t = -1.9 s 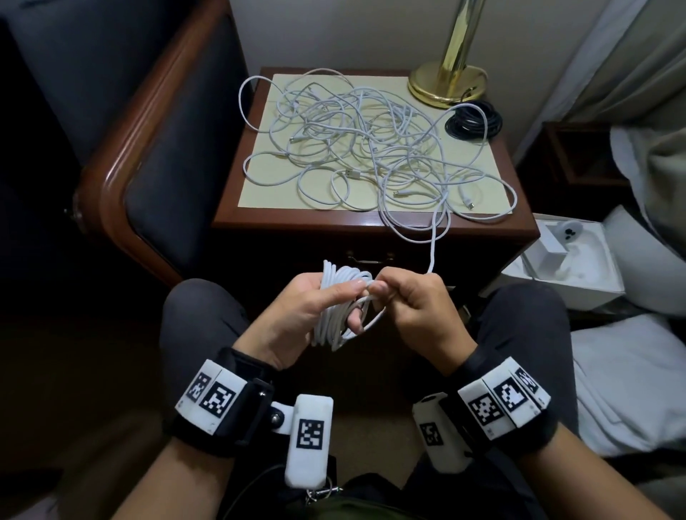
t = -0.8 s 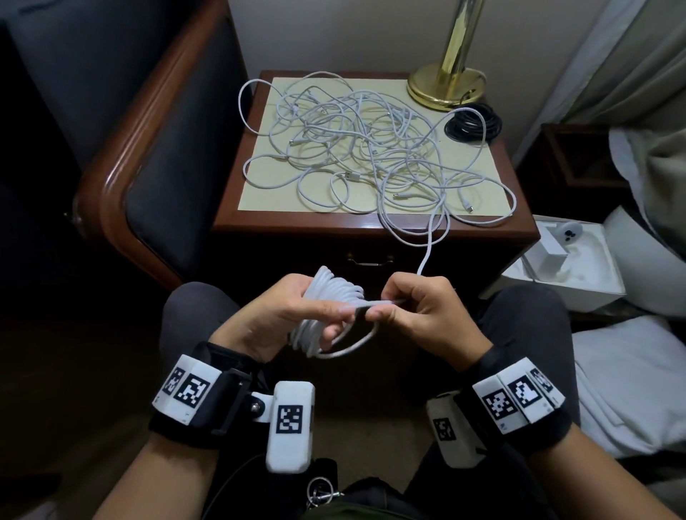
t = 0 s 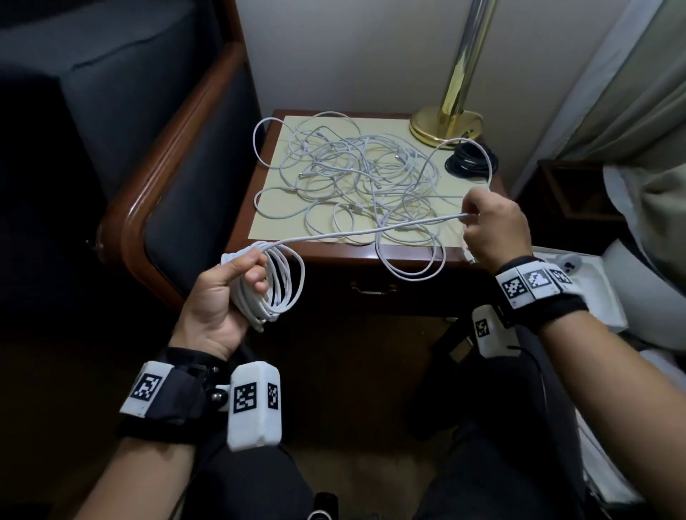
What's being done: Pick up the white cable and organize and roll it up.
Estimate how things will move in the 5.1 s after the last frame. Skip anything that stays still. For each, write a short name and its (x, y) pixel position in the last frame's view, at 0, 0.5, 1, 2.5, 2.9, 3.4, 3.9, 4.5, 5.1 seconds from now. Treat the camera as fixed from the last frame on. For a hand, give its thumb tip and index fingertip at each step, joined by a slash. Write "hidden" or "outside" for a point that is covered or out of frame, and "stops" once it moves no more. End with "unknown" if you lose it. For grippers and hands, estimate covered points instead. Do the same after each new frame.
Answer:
long white cable: (270, 284) (271, 269) (250, 254) (233, 274) (263, 281) (265, 288) (280, 294) (344, 335) (356, 357)
left hand: (256, 250)/(261, 257) (261, 228)/(261, 233) (232, 210)/(238, 218) (212, 232)/(217, 238) (281, 261)/(284, 265) (276, 264)/(279, 268) (297, 275)/(301, 280) (360, 317)/(365, 324) (377, 352)/(383, 352)
right hand: (471, 219)/(466, 216) (584, 118)/(572, 109) (489, 153)/(498, 150) (386, 330)/(402, 335) (355, 346)/(365, 364) (393, 353)/(393, 359) (376, 346)/(378, 360) (399, 287)/(419, 321) (402, 290)/(421, 327)

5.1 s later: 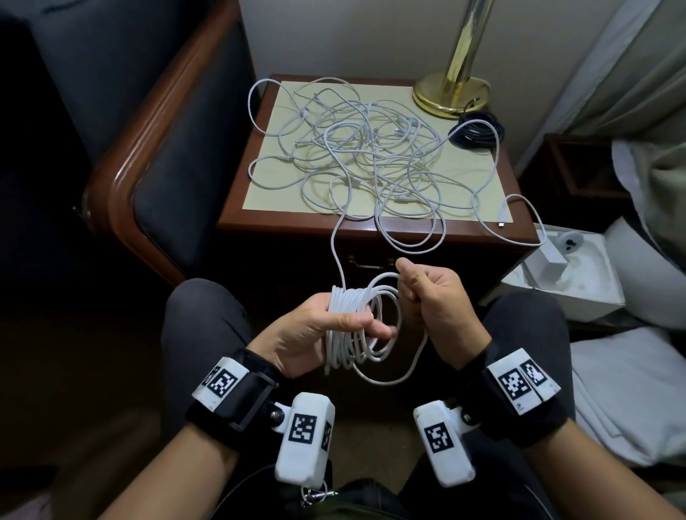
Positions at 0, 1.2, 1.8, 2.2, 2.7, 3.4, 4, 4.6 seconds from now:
long white cable: (352, 326) (269, 262) (238, 266) (277, 268) (340, 304) (294, 297) (245, 271) (233, 260)
left hand: (373, 321)/(379, 322) (283, 238)/(291, 241) (230, 230)/(230, 233) (295, 248)/(299, 260) (356, 276)/(365, 290) (292, 283)/(295, 289) (253, 241)/(254, 244) (223, 219)/(223, 224)
right hand: (400, 260)/(418, 297) (359, 320)/(371, 346) (417, 305)/(429, 308) (372, 313)/(384, 344) (392, 273)/(401, 308) (394, 332)/(412, 330) (361, 318)/(366, 324) (364, 319)/(379, 317)

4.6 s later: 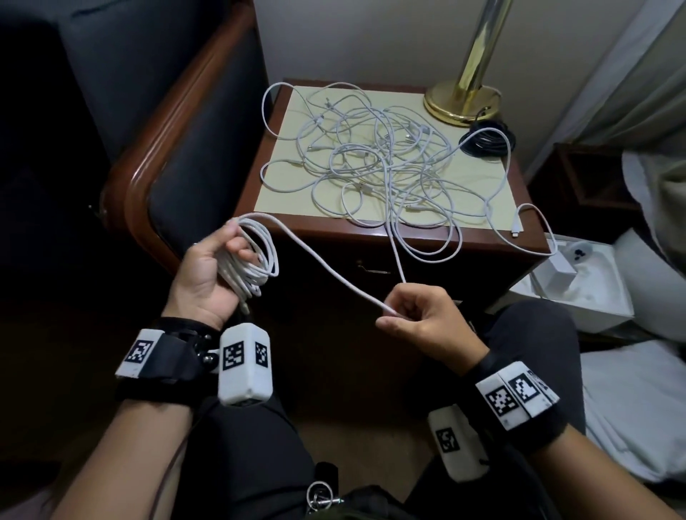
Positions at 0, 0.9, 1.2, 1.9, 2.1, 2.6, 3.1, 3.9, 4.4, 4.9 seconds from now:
long white cable: (247, 263) (247, 253) (261, 253) (338, 285) (338, 289) (269, 247) (239, 246) (311, 261) (347, 318) (351, 321)
left hand: (237, 222)/(237, 226) (228, 208)/(228, 216) (248, 209)/(250, 214) (362, 280)/(354, 284) (356, 281)/(343, 287) (251, 212)/(252, 224) (211, 208)/(210, 221) (337, 259)/(337, 270) (381, 303)/(385, 310) (379, 321)/(385, 321)
right hand: (374, 325)/(389, 323) (440, 230)/(433, 239) (371, 313)/(376, 328) (357, 334)/(367, 261) (371, 322)/(378, 305) (402, 312)/(412, 326) (410, 299)/(422, 307) (381, 308)/(400, 338) (394, 288)/(410, 324) (378, 318)/(385, 286)

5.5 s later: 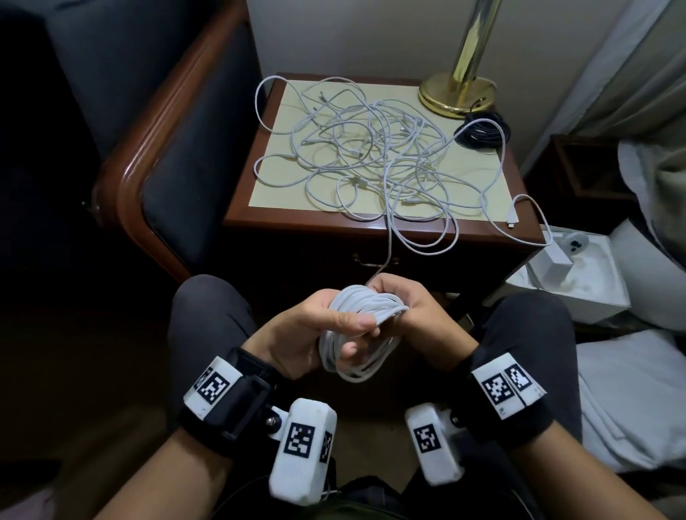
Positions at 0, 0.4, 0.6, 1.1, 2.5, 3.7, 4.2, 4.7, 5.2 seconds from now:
long white cable: (360, 327) (368, 319) (339, 288) (307, 271) (302, 298) (303, 286) (352, 312) (365, 329) (260, 263)
left hand: (384, 323)/(381, 332) (396, 329)/(393, 334) (356, 282)/(357, 291) (342, 268)/(335, 259) (326, 285)/(324, 290) (327, 268)/(330, 274) (375, 291)/(379, 303) (382, 320)/(390, 322) (244, 241)/(269, 241)
right hand: (369, 325)/(371, 307) (372, 323)/(372, 301) (389, 328)/(397, 312) (403, 316)/(415, 320) (398, 330)/(418, 355) (387, 301)/(399, 329) (414, 270)/(420, 298) (415, 275)/(415, 309) (438, 294)/(452, 295)

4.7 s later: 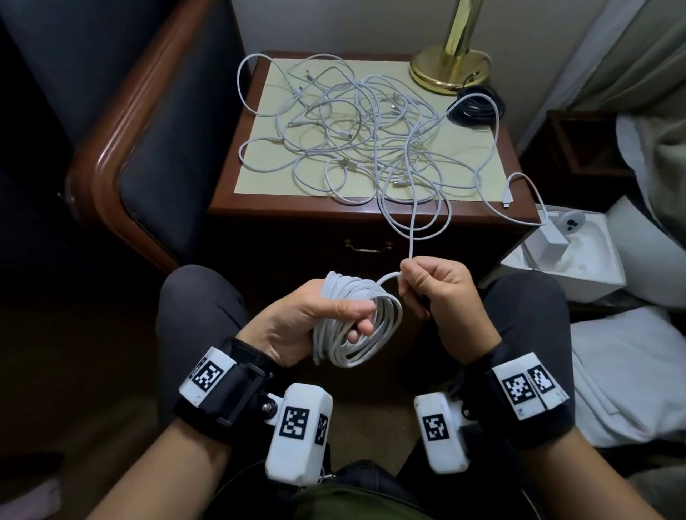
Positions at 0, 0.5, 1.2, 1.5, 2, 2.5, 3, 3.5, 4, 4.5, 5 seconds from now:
long white cable: (354, 316) (243, 252) (250, 243) (268, 251) (226, 245) (276, 259) (335, 301) (347, 310) (232, 266) (256, 262) (323, 296)
left hand: (371, 307)/(378, 308) (225, 229)/(251, 228) (242, 207)/(244, 210) (282, 237)/(281, 232) (207, 211)/(208, 213) (294, 235)/(297, 237) (359, 277)/(368, 281) (371, 304)/(376, 302) (202, 246)/(214, 248) (268, 238)/(276, 238) (352, 287)/(356, 286)
right hand: (403, 260)/(404, 294) (429, 278)/(443, 279) (393, 308)/(402, 310) (374, 317)/(383, 341) (426, 288)/(442, 287) (379, 294)/(393, 326) (394, 264)/(402, 301) (387, 274)/(399, 301) (411, 305)/(428, 299) (364, 337)/(372, 343) (364, 286)/(371, 310)

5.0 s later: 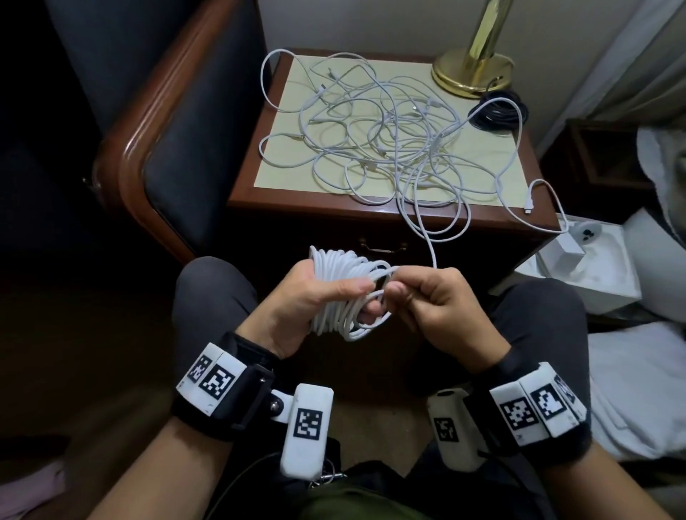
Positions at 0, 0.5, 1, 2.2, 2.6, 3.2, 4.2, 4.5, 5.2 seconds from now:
long white cable: (345, 293) (344, 303) (241, 239) (393, 309) (374, 287) (364, 343) (375, 311) stops
left hand: (375, 285)/(378, 285) (369, 311)/(376, 298) (221, 208)/(222, 214) (403, 347)/(399, 294) (362, 275)/(366, 274) (362, 322)/(371, 321) (366, 292)/(370, 292) (362, 292)/(365, 295) (351, 287)/(352, 282)
right hand: (386, 284)/(392, 309) (381, 305)/(404, 319) (423, 280)/(441, 291) (402, 313)/(402, 290) (374, 298)/(386, 286) (449, 247)/(456, 246) (394, 305)/(368, 283) (391, 308)/(375, 272) (379, 321)/(397, 287)

